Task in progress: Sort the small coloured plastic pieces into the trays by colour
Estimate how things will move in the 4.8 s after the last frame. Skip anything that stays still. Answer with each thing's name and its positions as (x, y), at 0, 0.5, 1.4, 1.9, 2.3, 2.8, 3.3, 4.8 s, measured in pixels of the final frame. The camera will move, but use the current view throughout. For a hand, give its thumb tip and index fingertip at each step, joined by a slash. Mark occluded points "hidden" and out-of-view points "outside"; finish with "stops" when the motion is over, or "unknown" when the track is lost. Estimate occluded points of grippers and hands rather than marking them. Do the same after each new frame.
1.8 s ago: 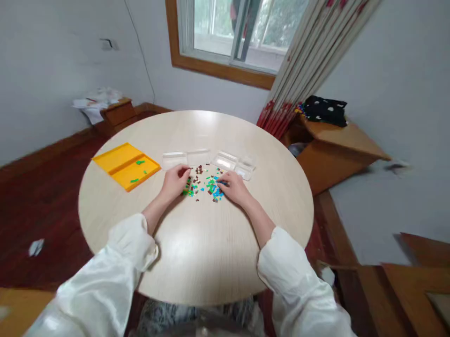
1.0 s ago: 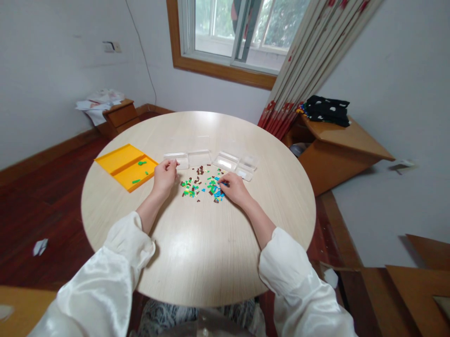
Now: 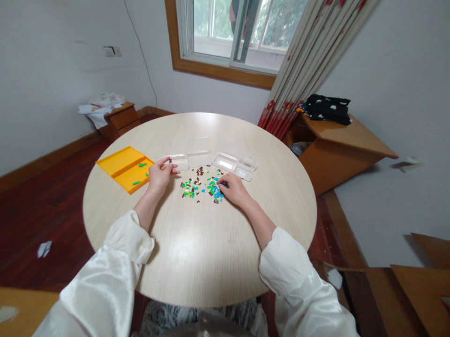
left hand: (172, 164)/(171, 156) (172, 162)/(169, 154) (187, 178)/(189, 180) (188, 180)/(190, 183) (187, 189)/(187, 183) (186, 186)/(186, 185) (185, 177)/(185, 178) (132, 156)/(132, 160)
right hand: (220, 185)/(217, 185) (220, 184)/(216, 185) (220, 185)/(216, 185) (220, 185)/(216, 185) (219, 184)/(216, 186) (217, 185)/(212, 186) (209, 191)/(207, 188) (211, 189)/(209, 191)

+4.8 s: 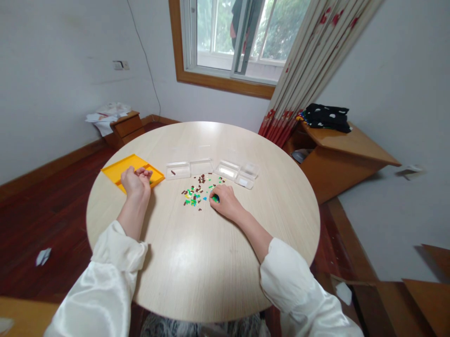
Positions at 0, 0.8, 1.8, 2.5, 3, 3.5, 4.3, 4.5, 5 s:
green plastic piece: hidden (212, 188) (168, 172) (156, 179) (149, 183) stops
green plastic piece: hidden hidden hidden hidden hidden hidden (207, 195) (193, 184) (180, 184)
left hand: (136, 165)/(136, 169) (202, 184)/(207, 184) (171, 167)/(164, 173) (130, 170)/(135, 166) (180, 173)/(178, 177) (201, 183)/(197, 186) (210, 196)/(210, 191) (197, 185)/(195, 182) (148, 174)/(144, 175)
right hand: (212, 198)/(210, 200) (212, 190)/(211, 191) (219, 193)/(214, 195) (215, 195)/(213, 198) (212, 199)/(209, 200) (213, 200)/(210, 202) (210, 193)/(208, 192) (211, 196)/(208, 195) (212, 205)/(208, 206)

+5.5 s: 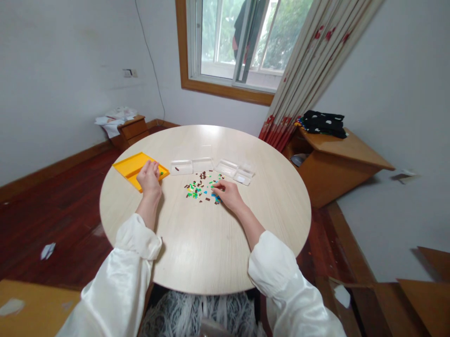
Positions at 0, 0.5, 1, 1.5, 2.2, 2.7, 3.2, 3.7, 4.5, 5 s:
green plastic piece: (173, 174) (163, 173) stops
green plastic piece: hidden (211, 188) (170, 165) hidden hidden (146, 174) stops
green plastic piece: hidden hidden hidden hidden hidden (204, 181) (202, 182) (184, 169) (163, 172) (151, 174)
right hand: (213, 189)/(212, 189) (209, 191)/(209, 192) (217, 187)/(211, 186) (212, 188)/(207, 185) (212, 187)/(208, 187) (209, 184)/(201, 184) (208, 185)/(205, 182) (208, 184)/(207, 182) (206, 185)/(208, 184) (211, 177)/(212, 186)

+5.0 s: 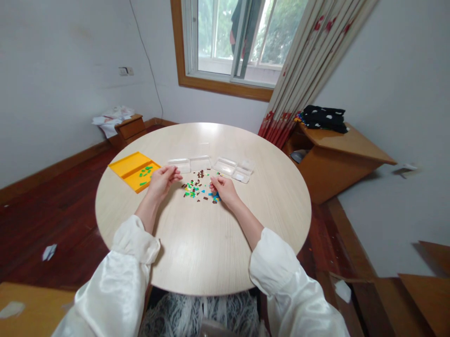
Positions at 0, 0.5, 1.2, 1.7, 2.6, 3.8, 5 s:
small white plastic piece: hidden hidden hidden (204, 181) (247, 169) hidden hidden
left hand: (177, 166)/(176, 170) (211, 187)/(211, 184) (190, 169)/(186, 178) (206, 179)/(201, 185) (196, 173)/(196, 177) (184, 170)/(187, 173) (183, 170)/(185, 173)
right hand: (209, 176)/(210, 185) (206, 179)/(209, 189) (208, 176)/(209, 186) (203, 185)/(203, 181) (247, 167)/(249, 166) (229, 179)/(222, 176) (248, 165)/(244, 165)

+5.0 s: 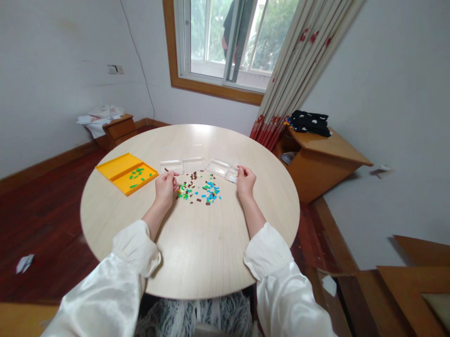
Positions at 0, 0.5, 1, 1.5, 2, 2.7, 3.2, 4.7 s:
left hand: (175, 172)/(178, 175) (175, 172)/(177, 175) (175, 172)/(177, 175) (177, 172)/(179, 175) (177, 172)/(179, 176) (177, 173)/(179, 176) (202, 186)/(200, 182) (176, 177)/(179, 180)
right hand: (241, 167)/(236, 167) (233, 167)/(233, 171) (225, 170)/(222, 165) (219, 181)/(214, 180) (218, 185)/(213, 185) (220, 181)/(215, 180) (203, 185)/(204, 184) (204, 190)/(202, 190)

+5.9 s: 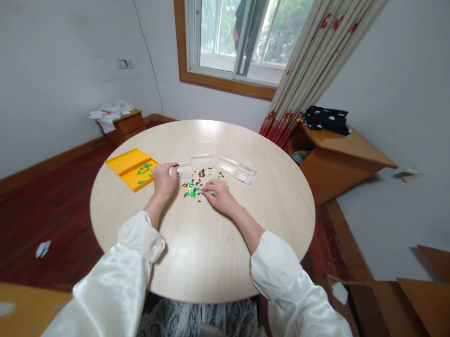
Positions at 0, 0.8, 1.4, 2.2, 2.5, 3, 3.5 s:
small brown plastic piece: hidden hidden (196, 173) (184, 168) (181, 173) stops
left hand: (177, 168)/(179, 166) (196, 173)/(197, 177) (197, 172)/(196, 174) (185, 167)/(186, 169) (208, 183)/(205, 193) (189, 169)/(187, 170) (175, 166)/(176, 161)
right hand: (204, 192)/(200, 193) (205, 186)/(203, 187) (201, 188)/(202, 186) (200, 194)/(200, 195) (204, 186)/(202, 187) (217, 180)/(214, 180) (214, 188)/(214, 189)

